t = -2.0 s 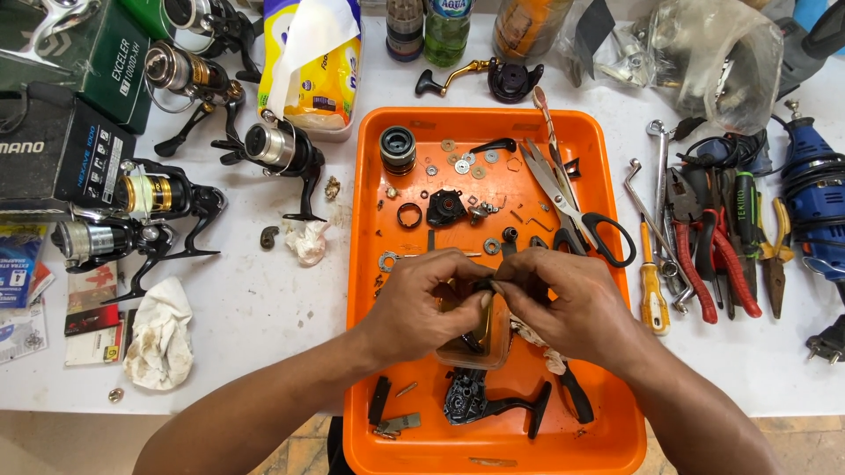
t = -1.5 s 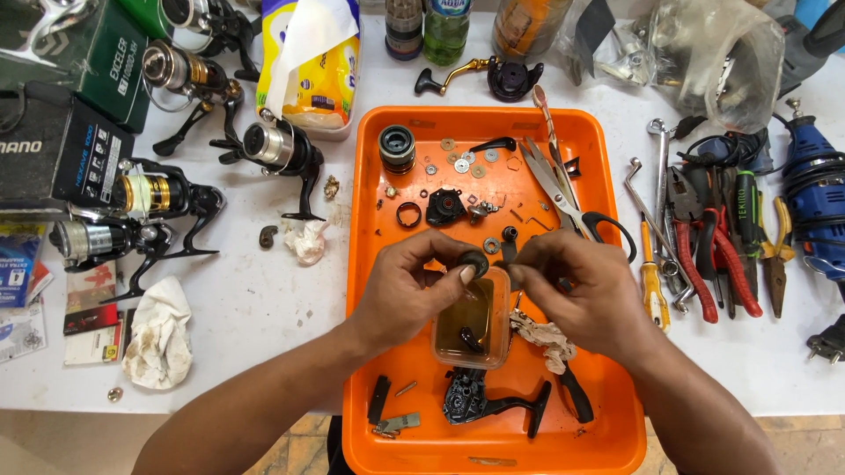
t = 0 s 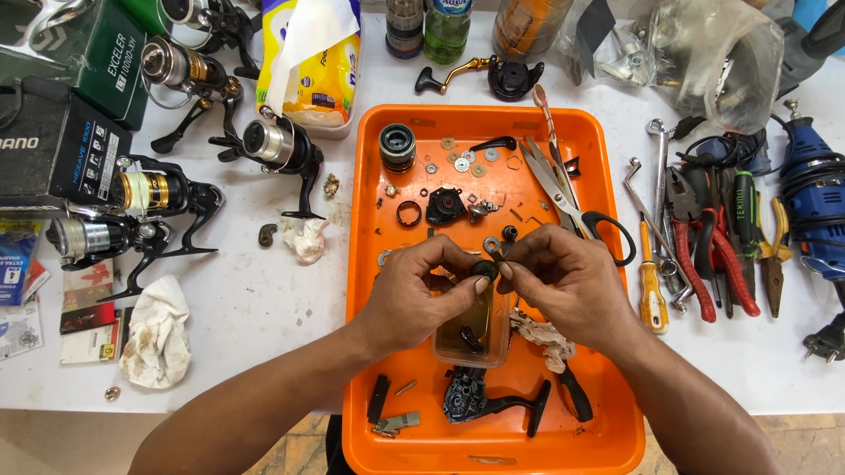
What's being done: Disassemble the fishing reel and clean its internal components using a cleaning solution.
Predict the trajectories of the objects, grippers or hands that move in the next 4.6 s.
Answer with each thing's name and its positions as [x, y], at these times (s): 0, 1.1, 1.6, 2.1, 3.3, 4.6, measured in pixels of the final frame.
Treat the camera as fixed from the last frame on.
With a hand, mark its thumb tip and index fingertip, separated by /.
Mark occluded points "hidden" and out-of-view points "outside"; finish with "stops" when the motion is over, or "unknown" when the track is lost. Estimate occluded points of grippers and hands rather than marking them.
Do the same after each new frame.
left hand: [483, 285]/[477, 269] [484, 285]/[480, 271] [481, 287]/[478, 270] [481, 286]/[478, 270] [476, 308]/[475, 303] [471, 307]/[474, 305]

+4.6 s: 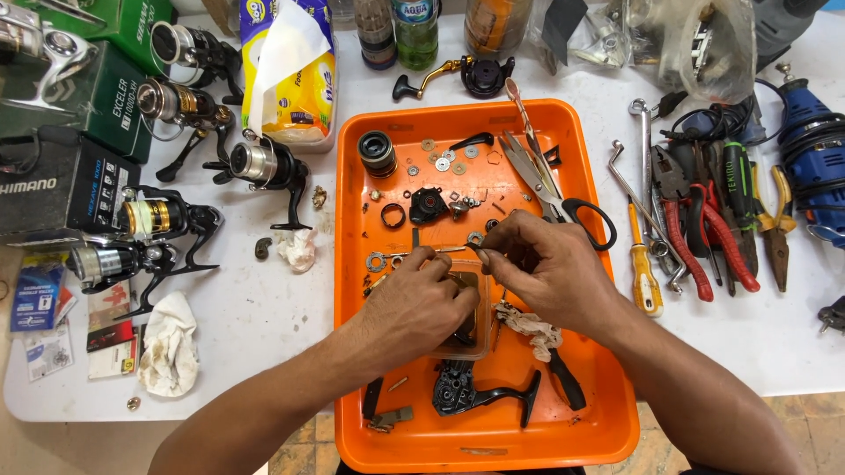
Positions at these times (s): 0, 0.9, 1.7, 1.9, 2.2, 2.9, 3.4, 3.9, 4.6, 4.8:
small round dark reel gear: hidden hidden [458, 288] [462, 286] [462, 282] [467, 269] [469, 265] [465, 271] stops
small dark sandpaper strip: [477, 248] [474, 249] [488, 257] [479, 266] [484, 270] [486, 264] stops
left hand: [456, 303]/[461, 301] [440, 299]/[446, 301] [463, 304]/[470, 274] [465, 300]/[468, 275] [467, 299]/[470, 266] [460, 290]/[471, 256] [457, 281]/[468, 253] [455, 281]/[471, 256] [461, 281]/[475, 254] [462, 284]/[473, 257]
right hand: [488, 254]/[484, 246] [484, 253]/[481, 247] [494, 267]/[492, 259] [486, 277]/[483, 272] [487, 278]/[483, 271] [487, 278]/[486, 272] [485, 269]/[484, 263] [483, 264]/[479, 253] [486, 266]/[483, 256] [488, 267]/[483, 259]

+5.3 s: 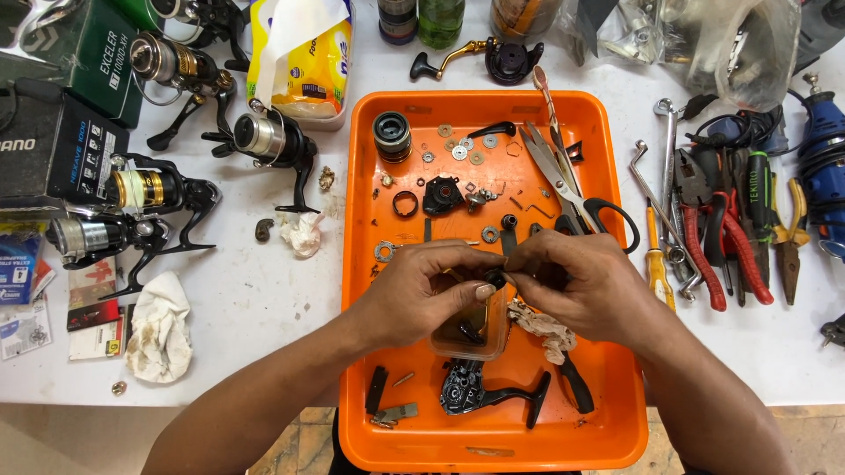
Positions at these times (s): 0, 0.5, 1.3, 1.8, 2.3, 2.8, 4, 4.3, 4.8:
left hand: [490, 288]/[506, 263] [491, 287]/[507, 262] [487, 280]/[502, 254] [484, 282]/[496, 263] [484, 280]/[494, 264] [486, 278]/[492, 261] [489, 283]/[500, 266] [486, 276]/[498, 262] [481, 273]/[496, 259]
right hand: [515, 280]/[510, 270] [515, 281]/[511, 274] [524, 261]/[523, 250] [515, 274]/[512, 262] [516, 273]/[512, 262] [512, 276]/[510, 264] [513, 275]/[508, 265] [518, 277]/[512, 266] [513, 271]/[512, 262]

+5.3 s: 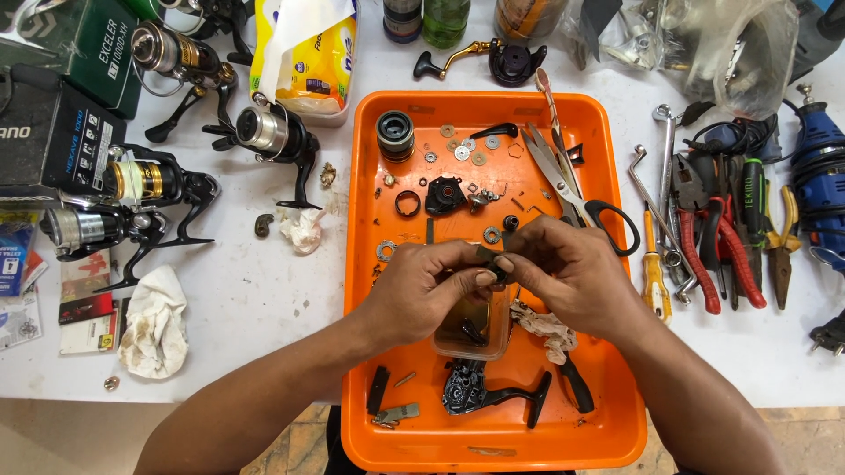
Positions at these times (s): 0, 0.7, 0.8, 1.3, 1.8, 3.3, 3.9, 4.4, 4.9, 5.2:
small round dark reel gear: [496, 274] [491, 272] [491, 269] [492, 278] [491, 270] [481, 250] [486, 244] [490, 245] [499, 255] [502, 245]
small dark sandpaper strip: [500, 265] [498, 274] [498, 272] [510, 281] [509, 278] [495, 255] [499, 248] [500, 251] [510, 266] [511, 254]
left hand: [490, 271]/[503, 264] [484, 265]/[490, 261] [482, 266]/[491, 263] [495, 285]/[494, 269] [492, 277]/[492, 263] [479, 258]/[477, 237] [480, 255]/[480, 237] [483, 255]/[488, 239] [499, 269]/[495, 248] [500, 255]/[496, 236]
right hand: [506, 258]/[505, 252] [503, 262]/[500, 266] [499, 258]/[494, 266] [503, 258]/[509, 275] [507, 258]/[510, 270] [496, 244]/[489, 244] [499, 234]/[491, 233] [502, 237]/[494, 234] [508, 246]/[502, 245] [512, 235]/[503, 236]

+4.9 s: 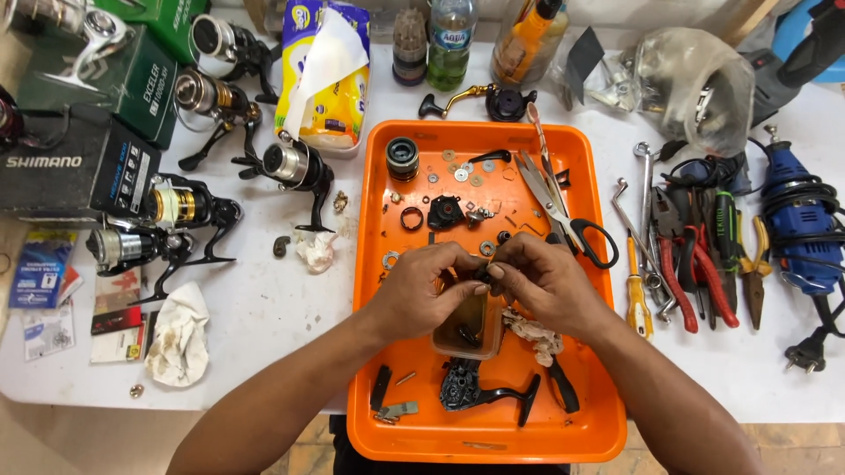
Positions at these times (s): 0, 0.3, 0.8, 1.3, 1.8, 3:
small round dark reel gear: [485, 273] [485, 264] [478, 255] [475, 268] stops
small dark sandpaper strip: [495, 282] [495, 272] [487, 266] [487, 279] stops
left hand: [486, 286]/[482, 268] [485, 273]/[481, 257] [480, 269]/[472, 252] [478, 279]/[472, 265] [477, 282]/[473, 267] [473, 281]/[464, 267]

